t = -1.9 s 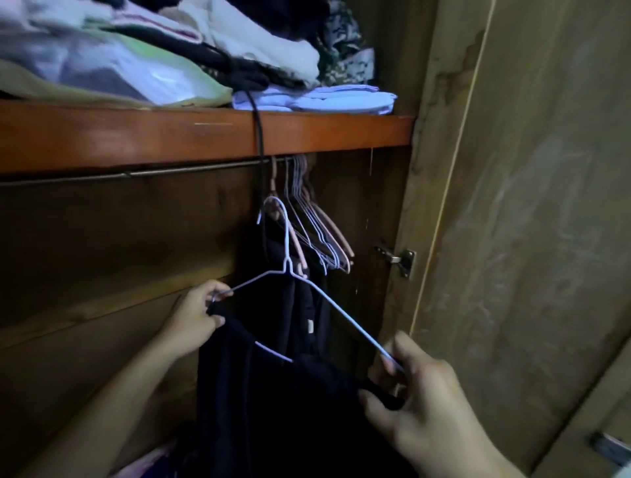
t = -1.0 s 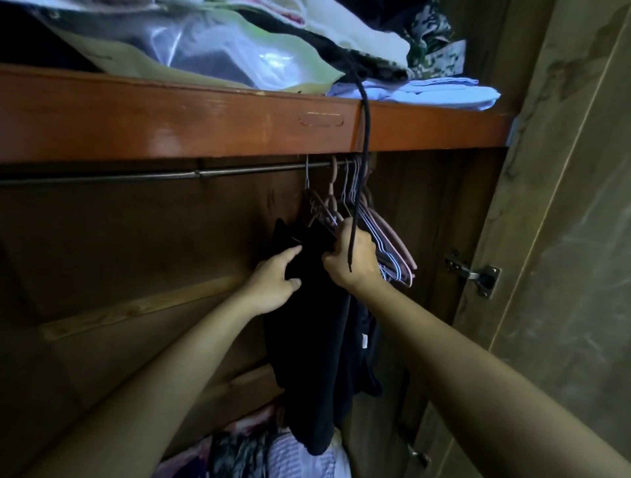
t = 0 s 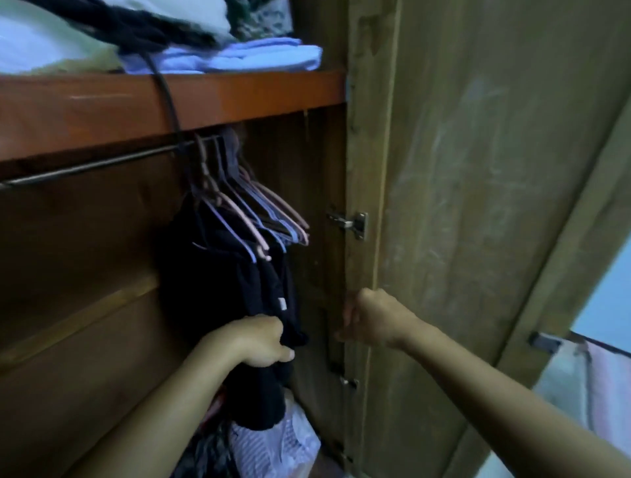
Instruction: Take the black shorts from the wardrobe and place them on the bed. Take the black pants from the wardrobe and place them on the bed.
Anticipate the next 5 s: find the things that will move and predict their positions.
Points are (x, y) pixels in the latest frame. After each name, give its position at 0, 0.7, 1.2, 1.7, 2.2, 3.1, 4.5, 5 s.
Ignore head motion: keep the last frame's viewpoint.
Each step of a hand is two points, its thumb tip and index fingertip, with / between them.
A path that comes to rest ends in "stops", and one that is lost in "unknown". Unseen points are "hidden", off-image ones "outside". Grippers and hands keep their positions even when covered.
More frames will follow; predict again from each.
left hand: (295, 352)/(268, 355) outside outside outside outside outside (571, 357)/(587, 337) unknown
right hand: (336, 335)/(345, 320) outside unknown

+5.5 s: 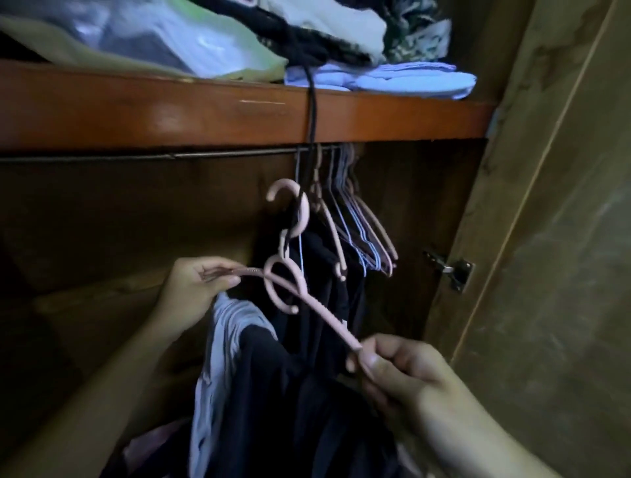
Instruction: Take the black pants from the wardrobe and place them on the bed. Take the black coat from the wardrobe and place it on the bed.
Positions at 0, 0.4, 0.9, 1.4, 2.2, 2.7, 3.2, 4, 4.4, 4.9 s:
black pants with grey cloth on pink hanger: (320, 454) (252, 387) (251, 340) (285, 351) (260, 303) stops

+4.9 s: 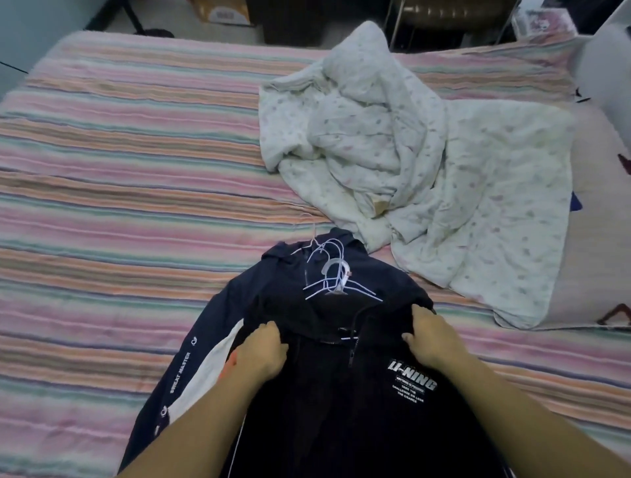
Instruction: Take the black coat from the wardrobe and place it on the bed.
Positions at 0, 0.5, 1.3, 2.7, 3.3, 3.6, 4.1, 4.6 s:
black coat with white piping: (340, 404) (348, 408) outside hidden hidden hidden hidden hidden
left hand: (284, 342)/(275, 338) (283, 342)/(272, 311) unknown
right hand: (402, 333)/(412, 313) (425, 358)/(411, 343) unknown

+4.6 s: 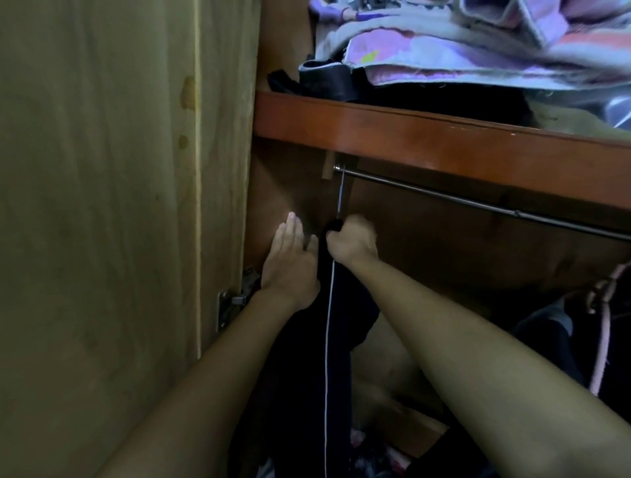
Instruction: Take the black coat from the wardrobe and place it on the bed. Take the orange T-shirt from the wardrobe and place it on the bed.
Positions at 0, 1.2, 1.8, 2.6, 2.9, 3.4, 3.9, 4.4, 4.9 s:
left hand: (313, 269)/(314, 227) outside unknown
right hand: (332, 230)/(335, 232) outside unknown

